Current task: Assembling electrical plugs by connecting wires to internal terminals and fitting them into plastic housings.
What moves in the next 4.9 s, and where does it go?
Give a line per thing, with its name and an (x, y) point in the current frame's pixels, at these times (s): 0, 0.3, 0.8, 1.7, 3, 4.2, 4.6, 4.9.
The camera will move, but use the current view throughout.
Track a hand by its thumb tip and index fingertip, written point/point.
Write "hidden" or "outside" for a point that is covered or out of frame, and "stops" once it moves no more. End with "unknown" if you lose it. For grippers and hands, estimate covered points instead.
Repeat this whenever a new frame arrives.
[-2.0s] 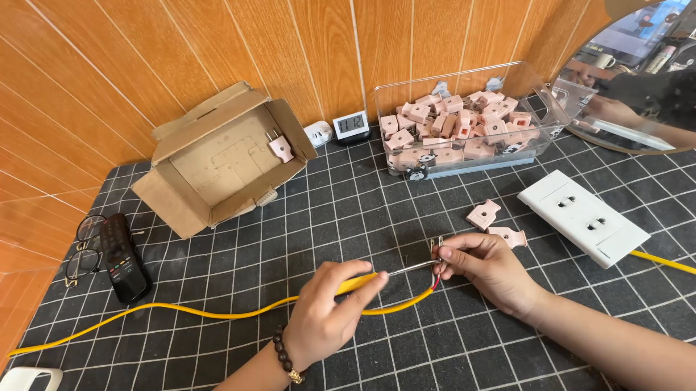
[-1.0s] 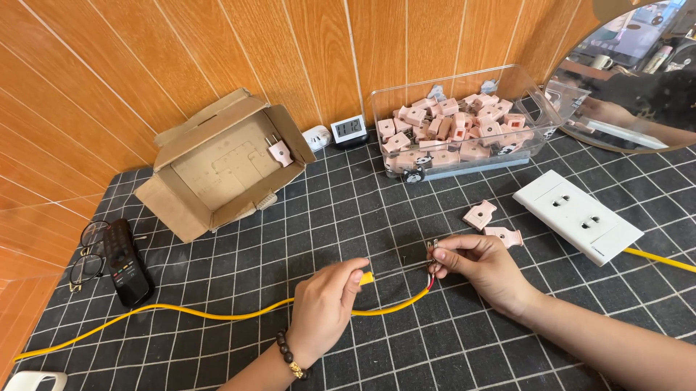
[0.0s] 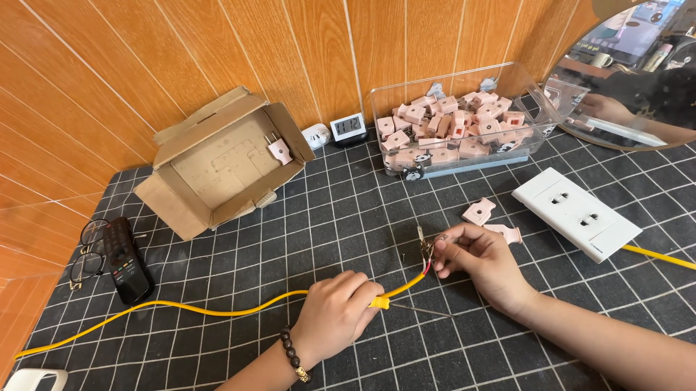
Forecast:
yellow and blue screwdriver: (382, 303) (379, 298) (379, 299) (382, 303) (368, 280) (368, 281) (382, 305) (378, 299)
metal plug pin: (422, 240) (419, 233) (421, 232) (398, 231) stops
left hand: (380, 303)/(377, 296) (380, 302)/(376, 292) (379, 301)/(376, 293) (399, 324)/(382, 292) (357, 283)/(365, 271) (380, 297)/(371, 274) (381, 306)/(378, 296) (377, 304)/(374, 293)
right hand: (438, 245)/(439, 248) (433, 258)/(431, 256) (442, 242)/(436, 227) (442, 246)/(429, 248) (436, 254)/(431, 254) (437, 252)/(431, 250) (442, 249)/(437, 249) (449, 238)/(448, 243)

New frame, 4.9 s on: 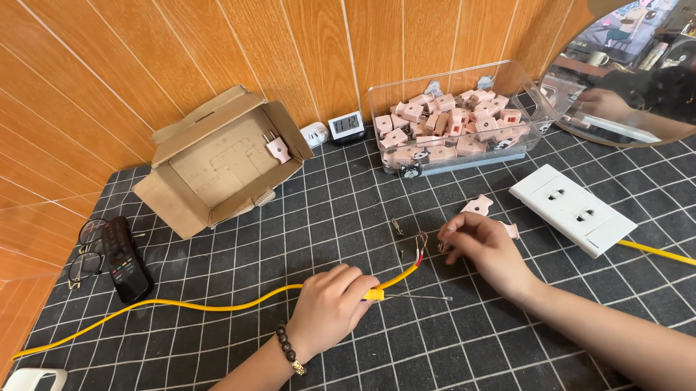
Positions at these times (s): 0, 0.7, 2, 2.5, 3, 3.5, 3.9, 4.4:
yellow and blue screwdriver: (376, 294) (362, 293) (365, 325) (370, 331) (372, 373) (367, 327) (375, 374) (369, 332)
yellow cable with stripped wires: (223, 308) (222, 313) (214, 338) (215, 333) (214, 359) (213, 338) (214, 355) (213, 341)
metal plug pin: (443, 245) (427, 254) stops
left hand: (376, 299)/(373, 288) (385, 299)/(390, 287) (406, 331)/(406, 330) (402, 352)/(399, 348) (395, 339)/(400, 328) (402, 341)/(401, 343) (401, 333)/(400, 328) (398, 344)/(395, 342)
right hand: (447, 234)/(446, 239) (426, 291)/(418, 283) (408, 344)/(408, 335) (408, 343)/(415, 344) (406, 337)/(411, 340) (407, 337)/(408, 334) stops

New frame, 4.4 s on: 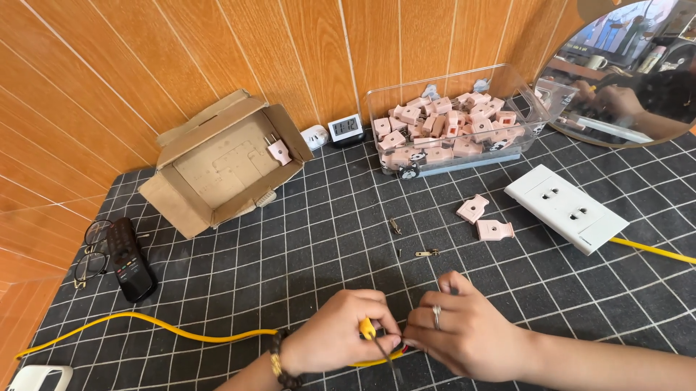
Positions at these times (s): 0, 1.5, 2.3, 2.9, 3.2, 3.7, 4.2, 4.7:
yellow and blue screwdriver: (369, 330) (380, 383) (370, 331) (372, 333) (372, 331) (368, 324) (359, 295) (356, 289)
yellow cable with stripped wires: (215, 339) (215, 352) (217, 317) (217, 316) (216, 315) (214, 310) (212, 310) (209, 303)
left hand: (398, 342)/(394, 340) (399, 325)/(387, 342) (390, 300)/(381, 295) (389, 302)/(386, 289) (389, 300)/(383, 288) (386, 295)/(379, 282) (367, 272)/(361, 271) (367, 272)/(359, 263)
right hand: (406, 338)/(405, 334) (403, 333)/(409, 341) (427, 291)/(441, 298) (421, 279)/(429, 289) (419, 279)/(419, 286) (419, 289)/(422, 293) (486, 214)/(477, 202) (492, 245)/(479, 223)

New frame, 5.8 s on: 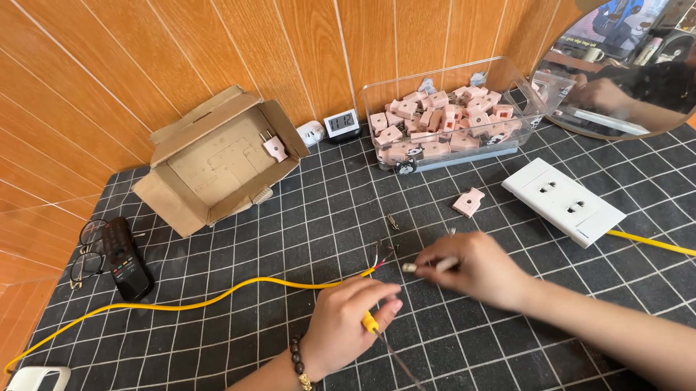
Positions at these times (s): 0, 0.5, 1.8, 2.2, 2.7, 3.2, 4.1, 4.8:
yellow and blue screwdriver: (371, 324) (357, 309) (375, 333) (352, 275) (366, 270) (368, 277) stops
metal plug pin: (411, 267) (401, 292) (410, 298) (418, 267) (426, 236) (426, 239) stops
pink plug housing half: (446, 264) (435, 282) (421, 305) (428, 256) (439, 244) (439, 244) (438, 245) (435, 249)
left hand: (400, 304)/(398, 290) (394, 299)/(397, 289) (384, 296)/(399, 294) (373, 282)/(351, 265) (364, 283)/(363, 264) (369, 288)/(368, 269) (370, 287)/(366, 272) (368, 285)/(377, 282)
right hand: (419, 276)/(415, 268) (409, 304)/(403, 279) (403, 310)/(422, 325) (417, 268)/(411, 269) (425, 248)/(415, 238) (427, 248)/(418, 239) (429, 252)/(421, 235) (424, 255)/(418, 239)

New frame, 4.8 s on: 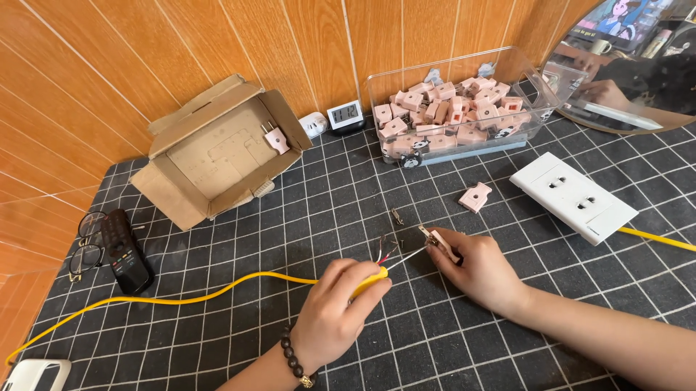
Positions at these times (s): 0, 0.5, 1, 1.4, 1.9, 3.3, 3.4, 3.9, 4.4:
yellow and blue screwdriver: (378, 275) (377, 272) (381, 275) (362, 256) (361, 258) (388, 322) (389, 321) (371, 292) (377, 273)
metal plug pin: (397, 216) (397, 216) (397, 216) (397, 216) (396, 213) (411, 302) (412, 301) (425, 263) (436, 230)
metal plug pin: (428, 236) (429, 237) (429, 237) (453, 202) (423, 194) (412, 288) (414, 291) (430, 258) (445, 228)
pink plug housing half: (444, 245) (444, 245) (444, 246) (457, 215) (426, 207) (425, 302) (424, 304) (435, 271) (446, 240)
left hand: (375, 283)/(385, 279) (376, 281)/(373, 266) (381, 284)/(380, 268) (351, 260)/(362, 245) (349, 258)/(364, 248) (386, 303)/(409, 295) (384, 301)/(409, 295) (384, 300)/(381, 260) (373, 281)/(376, 267)
right hand: (432, 252)/(425, 235) (433, 250)/(437, 255) (432, 251)/(442, 259) (450, 212)/(442, 227) (422, 197)/(408, 205) (418, 299)/(418, 324) (414, 311)/(421, 330) (428, 273)/(415, 282) (441, 243)/(429, 257)

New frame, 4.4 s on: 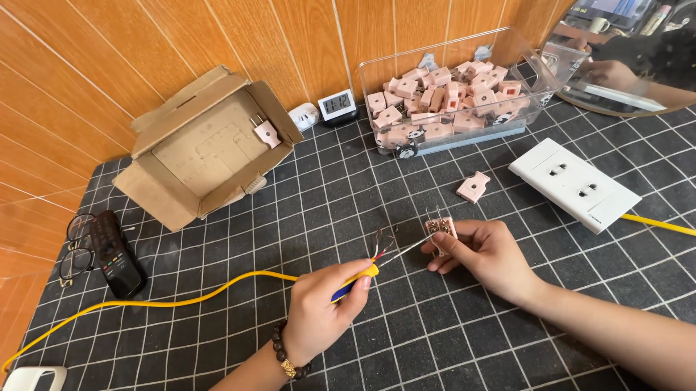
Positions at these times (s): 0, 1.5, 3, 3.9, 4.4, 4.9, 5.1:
yellow and blue screwdriver: (370, 272) (371, 271) (334, 233) stops
metal plug pin: (431, 223) (425, 227) (428, 228) (415, 239) hidden hidden hidden
metal plug pin: (440, 220) (433, 226) (438, 224) (427, 237) hidden hidden hidden
pink plug housing half: (442, 234) (439, 241) (439, 238) (424, 252) (412, 284) (419, 285) (419, 269)
pink plug housing half: (472, 187) (472, 187) (414, 289) (410, 297) (406, 287) (411, 284) (413, 264)
left hand: (366, 280)/(369, 265) (372, 279)/(371, 263) (421, 334)/(408, 308) (425, 327)/(416, 292) (416, 305)/(408, 279) (423, 315)/(417, 288) (421, 326)/(413, 277)
right hand: (436, 236)/(424, 251) (431, 246)/(434, 265) (434, 237)/(421, 252) (442, 240)/(410, 246) (422, 276)/(392, 270) (410, 315)/(388, 285) (413, 294)/(396, 270)

